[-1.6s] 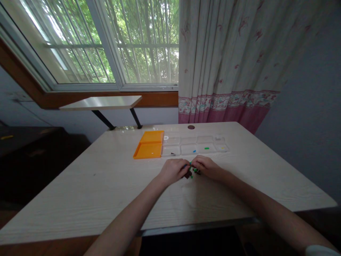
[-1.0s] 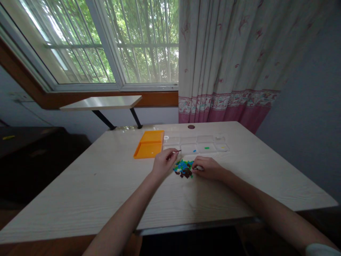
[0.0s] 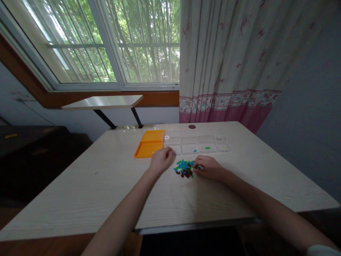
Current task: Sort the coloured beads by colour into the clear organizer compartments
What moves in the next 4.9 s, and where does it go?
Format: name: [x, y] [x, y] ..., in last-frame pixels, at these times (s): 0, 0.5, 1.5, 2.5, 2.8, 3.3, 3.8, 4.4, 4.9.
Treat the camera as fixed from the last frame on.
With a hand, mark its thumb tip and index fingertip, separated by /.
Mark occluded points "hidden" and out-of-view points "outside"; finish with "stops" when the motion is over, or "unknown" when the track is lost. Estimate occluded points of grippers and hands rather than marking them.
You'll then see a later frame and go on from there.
white bead: hidden hidden [191, 165] [164, 142] [154, 147] [154, 146] [149, 151] stops
left hand: [173, 153]/[173, 153] [185, 164]/[185, 164] [189, 167]/[189, 167] [164, 144]/[163, 144] [152, 148]/[150, 148] [157, 147]/[156, 146] [185, 166]/[187, 165] [186, 166]/[188, 165] [190, 167]/[190, 166]
right hand: [195, 170]/[194, 169] [196, 167]/[194, 168] [194, 166]/[194, 165] [200, 168]/[200, 167] [200, 168]/[200, 167] [200, 166]/[198, 167] [199, 168]/[197, 167] [198, 164]/[198, 165] [194, 164]/[194, 166]

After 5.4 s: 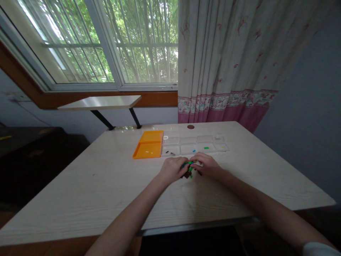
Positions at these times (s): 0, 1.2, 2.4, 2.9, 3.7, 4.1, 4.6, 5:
green bead: [191, 163] [201, 151] [206, 148] stops
left hand: [187, 165]/[187, 164] [174, 161]/[173, 164] [176, 163]/[177, 163] [176, 163]/[175, 165] [186, 167]/[187, 165] [188, 166]/[188, 165] [186, 166]/[188, 165] [181, 162]/[182, 161]
right hand: [192, 166]/[190, 162] [203, 154]/[200, 151] [209, 148]/[206, 146] [194, 165]/[192, 165] [190, 167]/[189, 164] [190, 168]/[189, 166] [190, 167]/[190, 165] [193, 162]/[192, 160]

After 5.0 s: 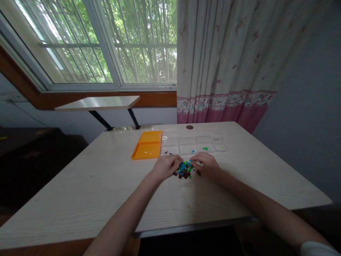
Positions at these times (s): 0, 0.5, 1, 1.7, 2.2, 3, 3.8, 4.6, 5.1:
blue bead: [191, 160] [199, 152] [200, 148] [192, 152] stops
green bead: hidden hidden hidden hidden hidden [184, 164] [200, 147] [210, 145] [211, 147]
left hand: [180, 162]/[180, 162] [174, 162]/[176, 161] [173, 164]/[176, 166] [173, 164]/[175, 163] [179, 164]/[181, 163] [182, 166]/[183, 164] [176, 162]/[177, 161] [176, 162]/[177, 162] [182, 162]/[183, 162]
right hand: [192, 163]/[191, 161] [200, 154]/[199, 152] [200, 151]/[199, 148] [194, 156]/[192, 155] [188, 165]/[186, 162] [186, 166]/[185, 164] [201, 149]/[200, 147] [212, 144]/[211, 142] [189, 162]/[188, 161]

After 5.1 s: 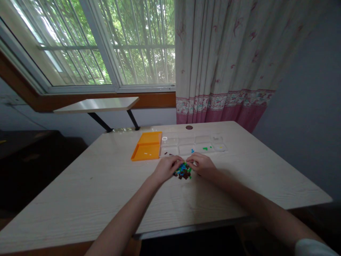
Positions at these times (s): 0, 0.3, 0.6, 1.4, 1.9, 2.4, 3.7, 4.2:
pale yellow bead: hidden [186, 162] [186, 162] [197, 150] [197, 150] [215, 141] hidden hidden
left hand: [182, 162]/[183, 163] [184, 164]/[185, 164] [184, 164]/[185, 164] [171, 165]/[173, 166] [171, 166]/[174, 168] [171, 166]/[173, 166] [185, 165]/[185, 167] [185, 167]/[185, 165]
right hand: [189, 162]/[187, 161] [187, 165]/[186, 163] [187, 165]/[186, 164] [199, 152]/[198, 152] [199, 152]/[198, 152] [218, 144]/[217, 144] [188, 167]/[188, 166] [188, 166]/[188, 166]

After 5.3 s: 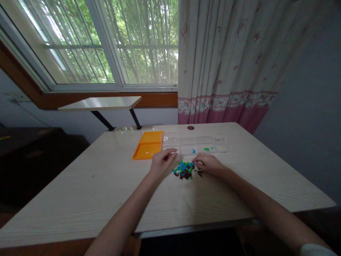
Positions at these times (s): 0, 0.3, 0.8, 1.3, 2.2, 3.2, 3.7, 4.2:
white bead: [177, 151] [172, 149] [160, 148] [156, 147] stops
dark brown bead: hidden hidden hidden hidden [188, 163] [174, 152] [165, 149] [166, 148]
left hand: [176, 155]/[176, 152] [170, 151]/[170, 149] [162, 150]/[161, 150] [181, 163]/[182, 164] [186, 164]/[187, 164] [173, 152]/[173, 151] [165, 151]/[164, 150] [180, 163]/[182, 163]

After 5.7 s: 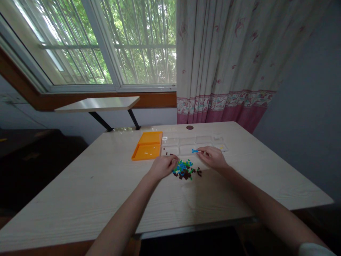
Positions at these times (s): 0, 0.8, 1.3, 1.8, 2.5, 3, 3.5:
blue bead: [198, 151] [196, 146] [184, 151] stops
right hand: [198, 154]/[196, 151] [198, 149]/[197, 147] [197, 159]/[193, 159] [194, 163]/[189, 161] [194, 165]/[188, 164] [195, 166]/[189, 166] [194, 167]/[189, 167]

